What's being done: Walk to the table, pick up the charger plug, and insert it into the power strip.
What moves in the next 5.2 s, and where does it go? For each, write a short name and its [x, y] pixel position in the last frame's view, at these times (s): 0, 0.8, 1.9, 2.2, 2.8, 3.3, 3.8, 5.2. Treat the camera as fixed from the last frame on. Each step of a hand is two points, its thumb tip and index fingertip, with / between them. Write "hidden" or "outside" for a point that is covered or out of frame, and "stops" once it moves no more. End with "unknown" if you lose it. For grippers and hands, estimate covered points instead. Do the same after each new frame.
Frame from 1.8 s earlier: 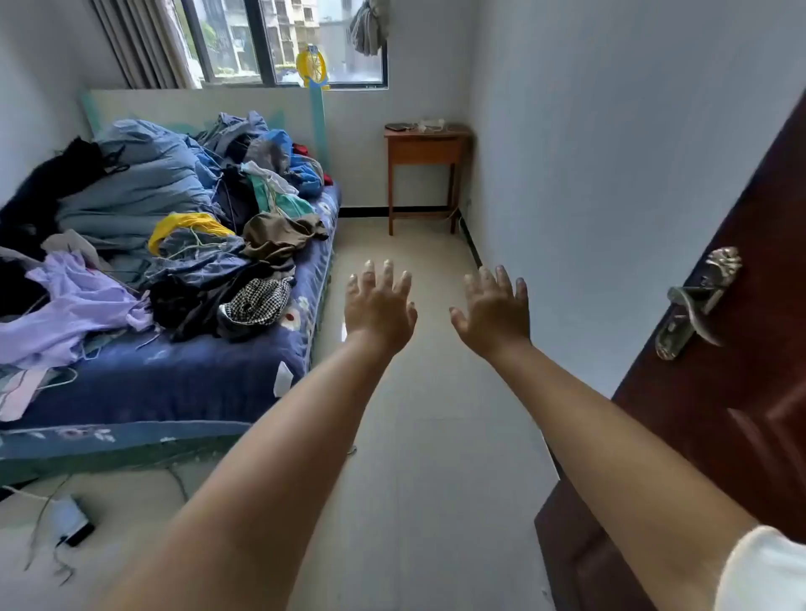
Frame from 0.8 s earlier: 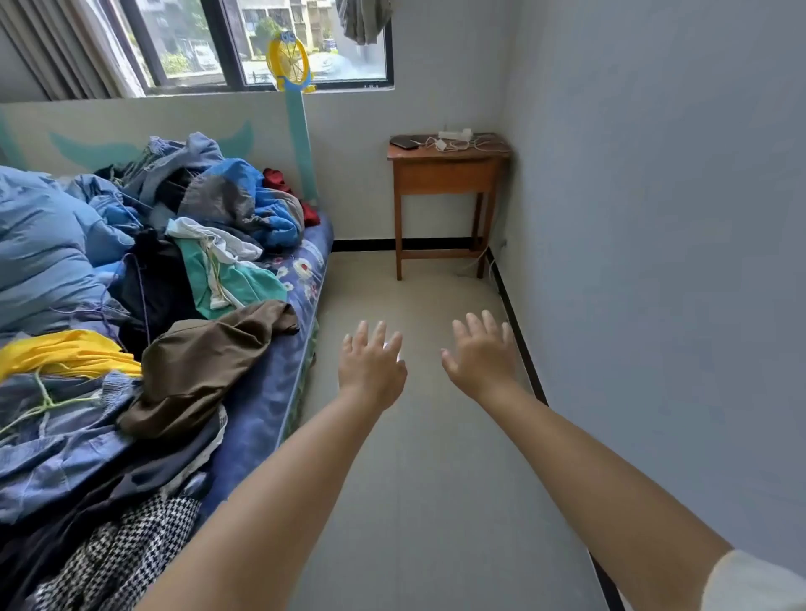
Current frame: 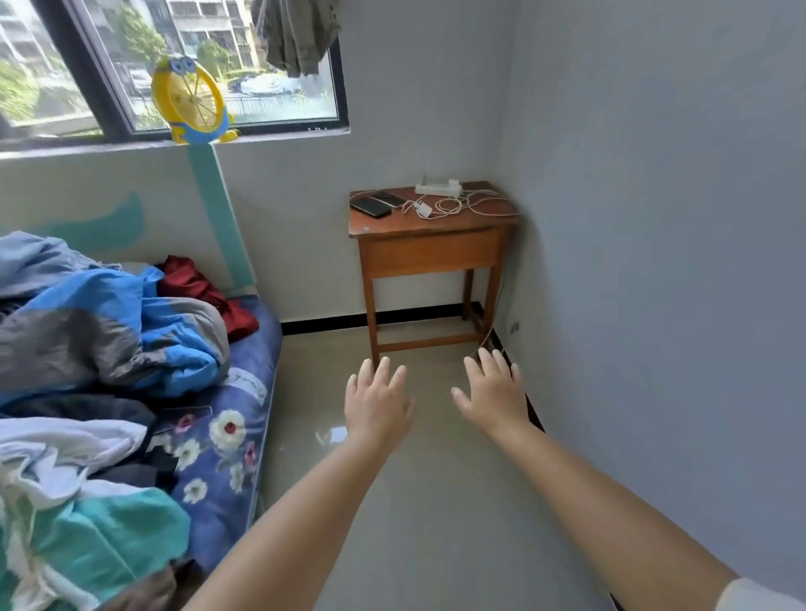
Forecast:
small white charger plug: [453, 183] [453, 183] [449, 184] [452, 189] [459, 184] [452, 176] [437, 176] [431, 177]
left hand: [408, 393]/[401, 358] [403, 216]/[397, 208] [408, 193]/[402, 192] [409, 199]/[404, 198] [409, 197]/[406, 197] [425, 198]/[428, 189] [417, 197]/[416, 190] [406, 201]/[402, 197]
right hand: [454, 386]/[467, 355] [432, 225]/[442, 215] [445, 183]/[447, 183] [446, 190]/[448, 189] [454, 191]/[454, 185] [448, 181]/[446, 175] [437, 180]/[438, 175] [430, 180]/[430, 176]

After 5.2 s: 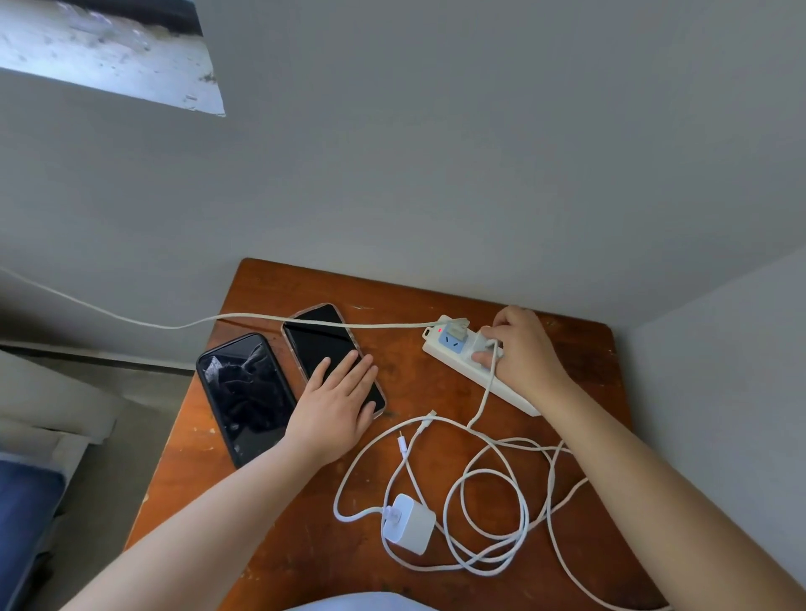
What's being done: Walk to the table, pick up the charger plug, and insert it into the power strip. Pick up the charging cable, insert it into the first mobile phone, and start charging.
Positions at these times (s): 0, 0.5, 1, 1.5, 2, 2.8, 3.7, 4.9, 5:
large white charger plug: [409, 524] [409, 524] [409, 524] [409, 524] [409, 524] [543, 499] [567, 525] stops
white charging cable: [485, 504] [485, 504] [485, 504] [485, 504] [485, 504] [485, 504] [485, 504] [467, 479] [475, 462]
white charging cable: [523, 519] [523, 519] [523, 519] [523, 519] [523, 519] [495, 564] [512, 526] [495, 526] [495, 526]
left hand: [379, 397]/[378, 357] [380, 397]/[378, 356] [378, 396]/[378, 355] [378, 395]/[378, 357] [378, 439]/[386, 400] [394, 491]/[406, 444] [402, 481]/[407, 446] [393, 466]/[389, 441] [393, 458]/[391, 434]
right hand: [475, 349]/[483, 323] [485, 348]/[485, 327] [487, 354]/[479, 326] [480, 366]/[479, 326] [423, 482]/[435, 456] [531, 520]/[557, 483] [511, 441]/[505, 438] [495, 488]/[494, 488] [506, 461]/[505, 451]

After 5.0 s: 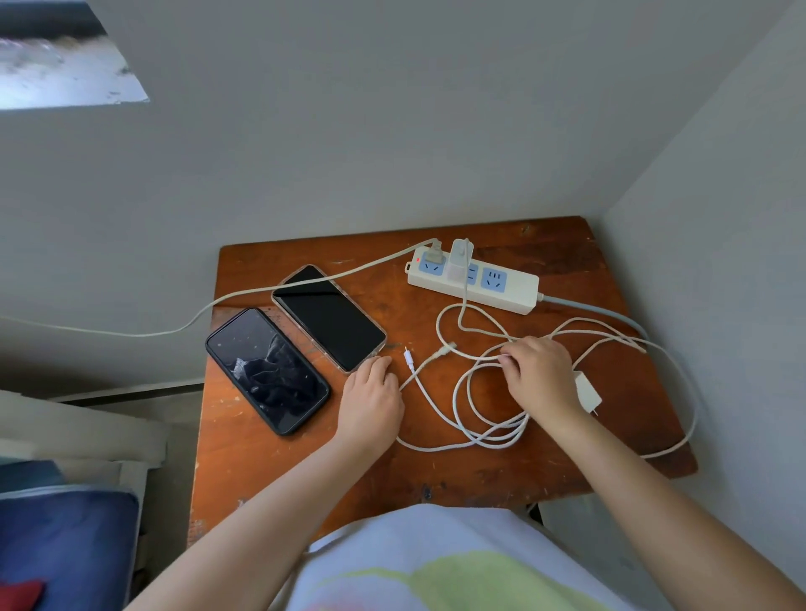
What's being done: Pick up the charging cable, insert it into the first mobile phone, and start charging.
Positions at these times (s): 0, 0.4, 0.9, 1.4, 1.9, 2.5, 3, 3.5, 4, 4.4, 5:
phone in black case: [268, 370] [268, 370] [275, 367] [281, 367] [273, 381] [272, 391] [277, 397] [279, 400] [277, 404] [273, 411] [277, 416]
white charging cable: [479, 365] [449, 400] [410, 432] [456, 469] [467, 463] [469, 458] [426, 495] [473, 456] [478, 457] [467, 459] [481, 456]
left hand: [402, 380]/[397, 363] [359, 399]/[357, 397] [294, 423]/[306, 371] [279, 418]/[323, 358] [291, 426]/[313, 347] [289, 438]/[303, 352] [294, 440]/[307, 355] [301, 440]/[313, 356] [299, 456]/[303, 374] [310, 449]/[302, 367] [307, 467]/[307, 381]
right hand: [505, 355]/[503, 349] [410, 360]/[406, 385] [375, 361]/[376, 364] [339, 429]/[342, 423] [342, 424]/[341, 413] [344, 422]/[341, 414] [346, 416]/[344, 413] [354, 426]/[350, 420] [360, 426]/[355, 416] [353, 422]/[350, 416] [356, 425]/[355, 420]

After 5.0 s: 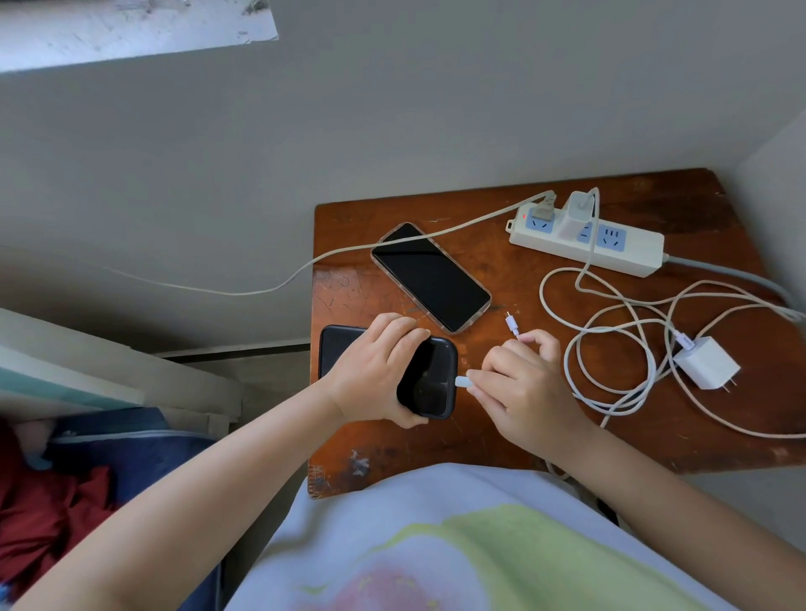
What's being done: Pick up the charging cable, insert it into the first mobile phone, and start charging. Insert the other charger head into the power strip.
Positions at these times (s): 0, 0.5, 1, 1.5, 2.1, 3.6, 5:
large white charger plug: [707, 363] [707, 363] [707, 363] [707, 363] [707, 363] [677, 208] [642, 211]
phone in black case: [388, 372] [384, 363] [372, 331] stops
white charging cable: [602, 423] [603, 430] [561, 432] stops
white charging cable: [627, 391] [627, 391] [627, 391] [627, 391] [627, 391] [761, 365] [724, 353]
left hand: [423, 422]/[422, 337] [407, 422]/[420, 339] [383, 380]/[430, 326] [381, 380]/[430, 325] [501, 371]/[497, 321] [540, 342]/[509, 298] [541, 339]/[512, 296]
right hand: [475, 383]/[477, 377] [469, 395]/[469, 388] [488, 381]/[483, 357] [484, 378]/[478, 355] [570, 384]/[558, 358] [654, 216]/[655, 183] [629, 189]/[639, 195]

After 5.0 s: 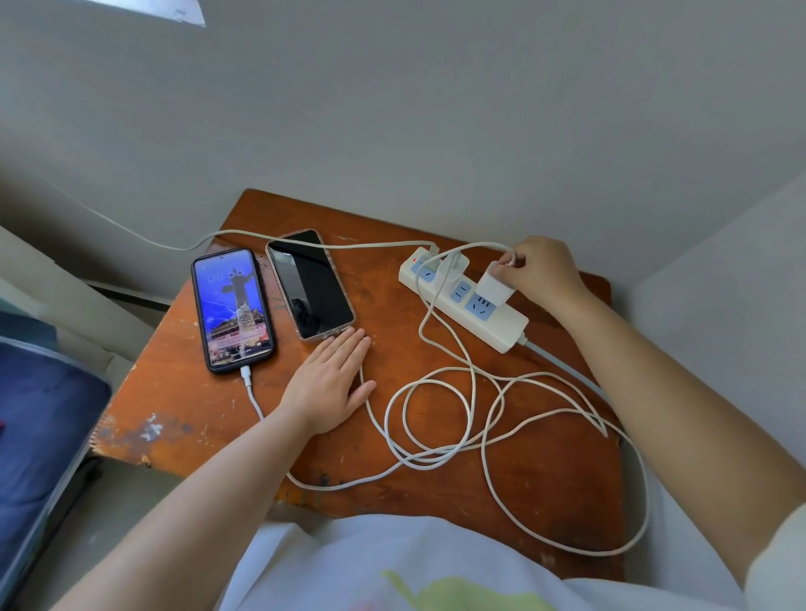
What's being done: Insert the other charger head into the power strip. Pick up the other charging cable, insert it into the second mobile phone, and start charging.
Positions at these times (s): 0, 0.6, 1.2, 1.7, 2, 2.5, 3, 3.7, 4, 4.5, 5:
white charging cable: [451, 422] [450, 419] [451, 403] [446, 392] [446, 392] [447, 409] [422, 399] [422, 399] [403, 415] [402, 406] [360, 346]
left hand: [378, 375]/[370, 326] [378, 375]/[370, 325] [377, 375]/[369, 325] [373, 377]/[371, 327] [378, 374]/[371, 327] [378, 376]/[371, 328] [368, 379]/[368, 332] [299, 342]/[346, 288] [296, 321]/[348, 277] [295, 333]/[355, 296] [285, 333]/[343, 273]
right hand: [494, 263]/[507, 273] [486, 266]/[497, 263] [471, 316]/[477, 285] [472, 308]/[480, 276] [480, 346]/[485, 303] [478, 323]/[479, 281] [425, 434]/[429, 391] [350, 427]/[370, 403] [354, 361]/[366, 355] [365, 348]/[374, 346] [333, 355]/[334, 342]

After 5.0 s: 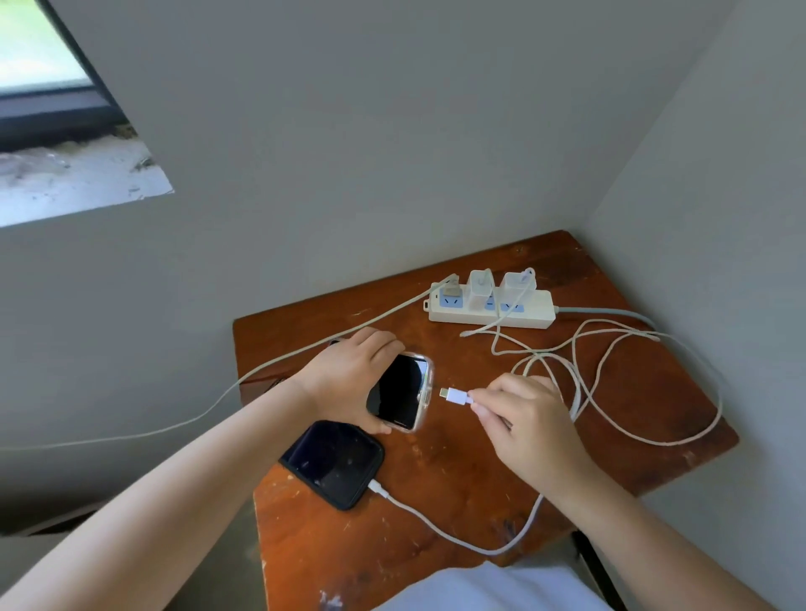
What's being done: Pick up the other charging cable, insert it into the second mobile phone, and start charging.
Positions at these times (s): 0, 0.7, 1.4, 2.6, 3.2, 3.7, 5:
phone in clear case: [382, 384] [388, 387] [394, 394] [394, 369] [400, 366] stops
white charging cable: [554, 384] [553, 392] [545, 408] [554, 400] stops
left hand: [398, 424]/[407, 341] [407, 426]/[411, 341] [415, 432]/[424, 350] [387, 405]/[435, 356] [444, 433]/[402, 404] [439, 433]/[392, 417] [439, 433]/[390, 417]
right hand: [474, 412]/[468, 401] [464, 412]/[458, 403] [469, 439]/[466, 432] [487, 397]/[478, 372] [486, 405]/[475, 369] stops

